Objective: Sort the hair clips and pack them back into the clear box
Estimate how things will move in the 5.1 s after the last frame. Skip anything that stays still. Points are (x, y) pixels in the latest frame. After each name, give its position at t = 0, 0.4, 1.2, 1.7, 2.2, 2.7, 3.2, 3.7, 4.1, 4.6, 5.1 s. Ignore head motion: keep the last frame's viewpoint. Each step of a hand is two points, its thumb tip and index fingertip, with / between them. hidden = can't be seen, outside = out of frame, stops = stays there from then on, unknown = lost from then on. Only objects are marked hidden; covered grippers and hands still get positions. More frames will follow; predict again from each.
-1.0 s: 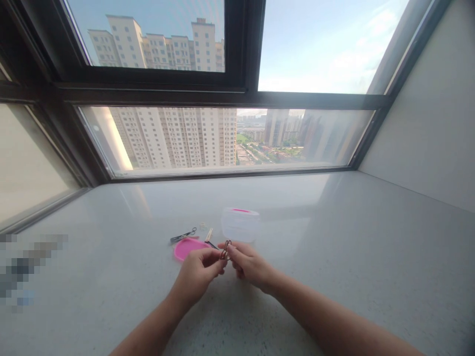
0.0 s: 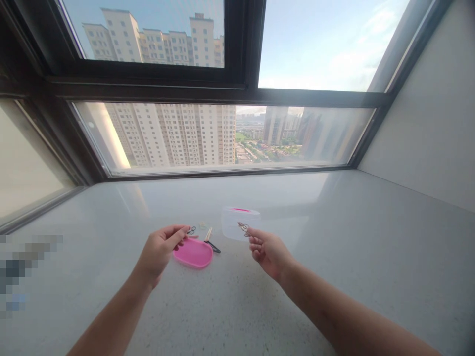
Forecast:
pink oval lid: (193, 253) (193, 253) (193, 265) (197, 276) stops
beige long hair clip: (192, 236) (192, 236) (192, 236) (189, 238) (183, 224) (189, 224) (209, 241) (214, 242) (215, 243) stops
beige long hair clip: (209, 234) (209, 234) (209, 234) (209, 232) (209, 231) (208, 230) (226, 238) (227, 242) stops
left hand: (188, 229)/(191, 230) (185, 228)/(186, 229) (187, 265)/(185, 267) (185, 239)/(188, 235) (184, 229)/(184, 230) (193, 232)/(196, 229) (215, 248)/(218, 246) (221, 253)/(223, 250) (221, 254)/(224, 252) stops
right hand: (248, 228)/(249, 234) (252, 227)/(251, 230) (230, 255)/(229, 258) (208, 247)/(205, 240) (208, 233)/(204, 231) (210, 236)/(204, 232) (225, 253)/(222, 243) (226, 255)/(226, 247) (224, 262)/(231, 251) stops

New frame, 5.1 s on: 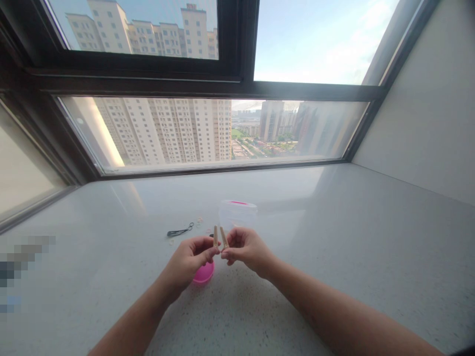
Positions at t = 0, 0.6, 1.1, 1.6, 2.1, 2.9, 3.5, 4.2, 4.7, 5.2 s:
left hand: (221, 250)/(225, 248) (221, 251)/(225, 249) (224, 254)/(229, 248) (224, 252)/(231, 244) (225, 253)/(233, 249) (226, 253)/(232, 250) (224, 252)/(230, 248) (218, 243)/(220, 238) (213, 240)/(216, 234) (212, 239)/(214, 233)
right hand: (223, 259)/(229, 246) (222, 259)/(228, 246) (221, 261)/(230, 249) (220, 257)/(231, 249) (219, 263)/(230, 255) (223, 245)/(229, 255) (221, 245)/(227, 252) (223, 246)/(228, 246) (225, 242)/(223, 242) (224, 242)/(222, 240)

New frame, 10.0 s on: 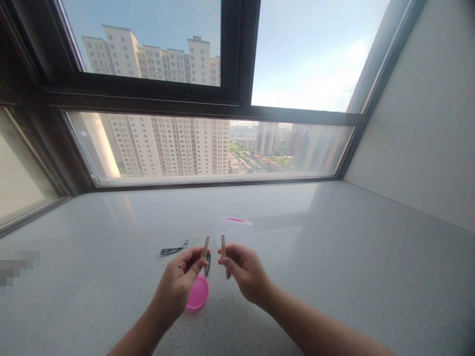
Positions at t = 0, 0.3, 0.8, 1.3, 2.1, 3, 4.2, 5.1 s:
beige long hair clip: (206, 248) (204, 248) (201, 244) (200, 244) (206, 248) (206, 246) (204, 245) (216, 253)
beige long hair clip: (223, 247) (226, 243) (231, 239) (232, 240) (227, 247) (227, 248) (221, 253) (222, 253)
left hand: (207, 258)/(212, 250) (206, 258)/(209, 250) (205, 254)/(207, 248) (204, 253)/(205, 247) (207, 261)/(209, 251) (208, 260)/(210, 250) (204, 255)/(204, 259) (213, 264)/(215, 264)
right hand: (222, 260)/(219, 257) (225, 256)/(222, 253) (228, 250)/(225, 247) (229, 251)/(226, 248) (225, 264)/(220, 258) (225, 263)/(221, 259) (222, 265)/(214, 269) (219, 265)/(213, 264)

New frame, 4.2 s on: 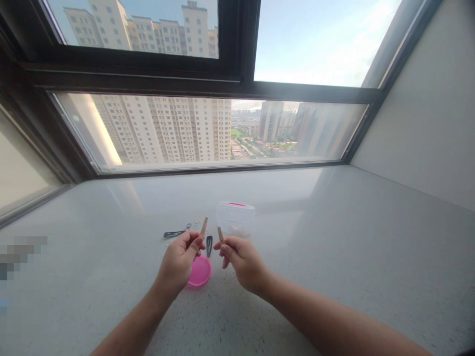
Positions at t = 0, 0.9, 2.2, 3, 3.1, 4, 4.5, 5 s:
beige long hair clip: (203, 228) (215, 236) stops
left hand: (204, 237)/(204, 242) (212, 246)/(215, 246) (218, 248)/(221, 250) stops

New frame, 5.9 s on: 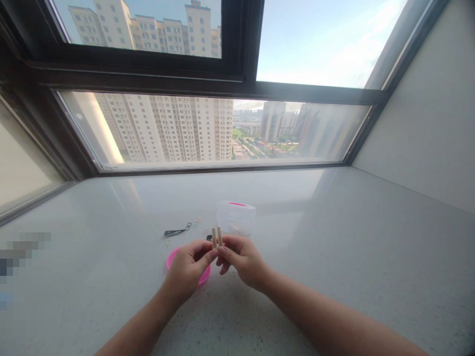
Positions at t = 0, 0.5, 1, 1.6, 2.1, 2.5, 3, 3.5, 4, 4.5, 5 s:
beige long hair clip: (215, 238) (214, 239) (213, 239) (214, 240) (215, 240) (211, 237) (213, 237) (212, 238) (213, 239) (223, 232) (240, 223)
beige long hair clip: (220, 237) (219, 238) (218, 239) (218, 240) (219, 240) (217, 237) (217, 237) (220, 236) (222, 237) (229, 231) (243, 223)
left hand: (219, 251)/(221, 256) (219, 250)/(222, 255) (219, 249)/(220, 256) (218, 250)/(219, 258) (216, 250)/(220, 256) (216, 249)/(219, 252) (218, 248)/(222, 247) (218, 247)/(222, 245) (218, 248)/(221, 256) (198, 233)/(199, 244) (179, 223)/(181, 229)
right hand: (219, 249)/(211, 250) (219, 249)/(209, 249) (216, 254)/(208, 253) (216, 255)/(207, 255) (216, 255)/(207, 255) (214, 259)/(206, 251) (215, 252)/(210, 261) (216, 251)/(212, 256) (216, 252)/(215, 260) (227, 238)/(225, 244) (239, 223)/(236, 229)

